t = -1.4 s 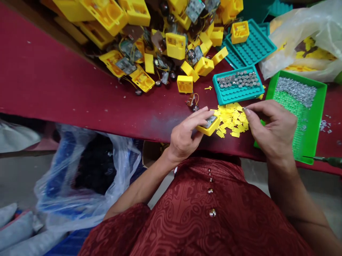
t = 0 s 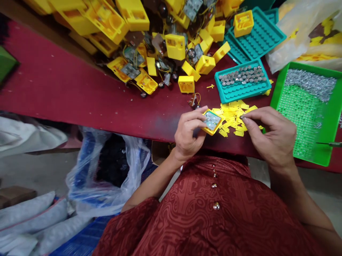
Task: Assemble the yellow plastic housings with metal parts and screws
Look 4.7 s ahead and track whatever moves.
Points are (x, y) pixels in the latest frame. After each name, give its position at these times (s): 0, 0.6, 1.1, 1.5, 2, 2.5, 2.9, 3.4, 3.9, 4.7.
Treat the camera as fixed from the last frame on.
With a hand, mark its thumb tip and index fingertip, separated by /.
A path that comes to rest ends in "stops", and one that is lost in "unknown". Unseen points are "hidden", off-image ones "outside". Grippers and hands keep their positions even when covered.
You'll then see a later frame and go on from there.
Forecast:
yellow plastic housing with circuit board: (212, 122) (208, 118) (208, 116) (209, 115) (220, 118) (221, 120) (221, 120) (220, 119) (223, 115) (222, 116)
silver button cell battery: (241, 117) (236, 114) (235, 111) (235, 110) (232, 117) (224, 120) (228, 120) hidden hidden hidden
left hand: (208, 125)/(207, 126) (203, 122)/(207, 126) (204, 121)/(207, 124) (205, 120)/(205, 123) (224, 120)/(220, 111) (223, 125)/(222, 113) (221, 125)/(221, 112) (222, 122)/(222, 108) (224, 120)/(226, 105) (225, 121)/(224, 106)
right hand: (243, 118)/(240, 120) (238, 115)/(236, 118) (237, 111)/(233, 115) (236, 111)/(233, 115) (233, 118)/(229, 120) (226, 119)/(222, 121) (230, 121)/(224, 118) (231, 118)/(225, 116) (228, 115)/(225, 117) (226, 115)/(227, 112)

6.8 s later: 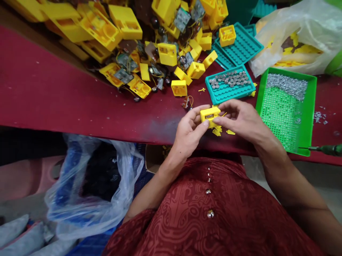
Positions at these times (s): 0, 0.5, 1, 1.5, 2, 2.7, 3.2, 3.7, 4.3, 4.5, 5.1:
yellow plastic housing with circuit board: (210, 116) (211, 124) (197, 124) (160, 112) (207, 125) (209, 126) (210, 127) (212, 128) (213, 130) (216, 131) (231, 137)
gray electric screwdriver: (331, 150) (331, 150) (331, 150) (331, 150) (331, 150) (331, 150) (331, 150) (331, 150) (331, 150) (331, 150) outside
silver button cell battery: (208, 117) (200, 119) (193, 122) (154, 112) hidden hidden hidden hidden hidden hidden hidden
silver button cell battery: (212, 115) (204, 118) (196, 121) (158, 109) hidden hidden hidden hidden hidden hidden hidden
small yellow battery cover: hidden hidden hidden hidden (211, 124) (210, 124) (211, 125) (211, 126) (212, 127) (214, 127) (223, 127)
left hand: (213, 120)/(210, 107) (215, 122)/(212, 115) (202, 125)/(199, 116) (160, 111)/(160, 102) (210, 130)/(207, 117) (211, 129)/(211, 116) (211, 130)/(212, 116) (212, 132)/(214, 117) (216, 127)/(213, 119) (219, 130)/(216, 121) (233, 141)/(240, 138)
right hand: (205, 120)/(215, 113) (222, 121)/(221, 121) (220, 121)/(217, 123) (218, 126)/(217, 126) (214, 123)/(213, 123) (214, 122)/(212, 123) (214, 125)/(213, 124) (215, 124)/(214, 122) (215, 120)/(220, 118) (215, 125)/(217, 123) unknown

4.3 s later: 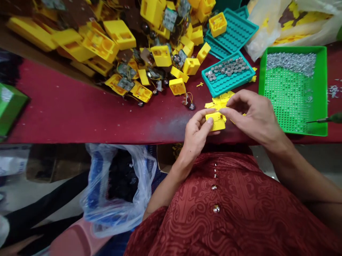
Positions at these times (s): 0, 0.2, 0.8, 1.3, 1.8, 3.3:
yellow plastic housing with circuit board: (215, 122) (219, 122) (234, 126) (235, 119) (239, 121) (245, 120)
gray electric screwdriver: (335, 118) (335, 118) outside outside outside outside
small yellow battery cover: (213, 119) (216, 119) (225, 118) (232, 116) (237, 119) (243, 118)
left hand: (217, 118)/(214, 111) (220, 121)/(217, 113) (236, 130)/(243, 125) (241, 121)/(234, 110) (248, 124)/(238, 114) (256, 122)/(243, 112)

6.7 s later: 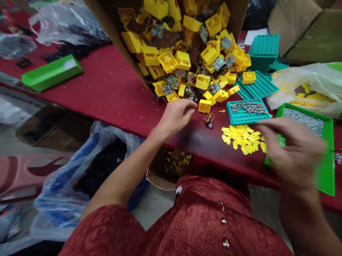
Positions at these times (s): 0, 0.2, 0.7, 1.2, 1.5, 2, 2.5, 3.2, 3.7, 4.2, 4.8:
yellow plastic housing shell: (205, 106) (207, 105) (198, 118) (206, 134) (203, 137) (201, 137) (204, 137) (200, 150) (212, 139) (222, 143) (223, 148)
small circuit board with wired buzzer: (208, 121) (208, 121) (209, 123) (219, 142) (214, 143) (212, 142) (214, 143) (210, 140) (213, 125) (224, 129) (228, 138)
left hand: (193, 112)/(199, 111) (202, 107)/(210, 99) (201, 117)/(200, 115) (212, 143)/(209, 126) (210, 144)/(206, 123) (200, 138)/(203, 128) (202, 139)/(205, 132) (200, 140)/(208, 145) (210, 132)/(214, 131) (224, 135)/(224, 137) (226, 138)/(225, 142)

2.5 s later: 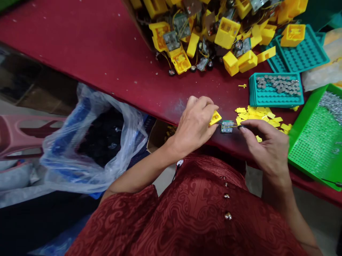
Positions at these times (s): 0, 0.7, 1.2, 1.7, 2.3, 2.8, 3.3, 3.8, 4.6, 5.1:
yellow plastic housing shell: (215, 118) (214, 134) (228, 123) (242, 129) (239, 134) (238, 132) (238, 129) (236, 140) (224, 136) (232, 140)
small circuit board with wired buzzer: (227, 127) (225, 123) (235, 105) (248, 112) (249, 123) (251, 123) (257, 121) (257, 138) (230, 146) (232, 152)
left hand: (213, 120)/(218, 112) (216, 123)/(223, 129) (226, 113)/(231, 112) (245, 120)/(242, 121) (245, 123)/(239, 126) (240, 117)/(239, 128) (262, 134)/(244, 126) (255, 149)/(242, 137) (229, 144)/(232, 132) (240, 146)/(241, 136)
right hand: (241, 128)/(237, 125) (239, 115)/(234, 109) (238, 126)/(233, 123) (244, 131)/(239, 127) (245, 132)/(240, 137) (248, 131)/(243, 132) (260, 133)/(254, 128) (260, 134)/(249, 133) (235, 149)/(227, 149) (240, 157)/(230, 162)

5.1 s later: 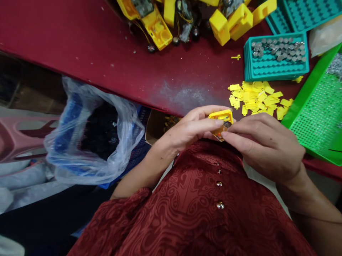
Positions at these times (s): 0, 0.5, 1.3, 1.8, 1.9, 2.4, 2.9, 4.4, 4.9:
yellow plastic housing shell: (221, 120) (226, 121) (230, 123) (229, 125) (229, 123) (229, 125) (230, 127) (250, 122) (269, 127)
small circuit board with wired buzzer: (220, 132) (225, 134) (232, 125) (230, 126) (231, 124) (230, 126) (231, 128) (250, 122) (269, 127)
left hand: (230, 125)/(233, 115) (233, 127)/(238, 114) (234, 139)/(237, 116) (228, 139)/(237, 117) (229, 138)/(238, 117) (229, 140)/(237, 119) (237, 135)/(238, 120) (262, 125)/(252, 111) (285, 130)/(268, 117)
right hand: (229, 137)/(220, 144) (233, 139)/(225, 145) (239, 122)/(230, 125) (237, 120)/(229, 125) (237, 119)/(229, 123) (235, 120)/(229, 123) (238, 123)/(229, 125) unknown

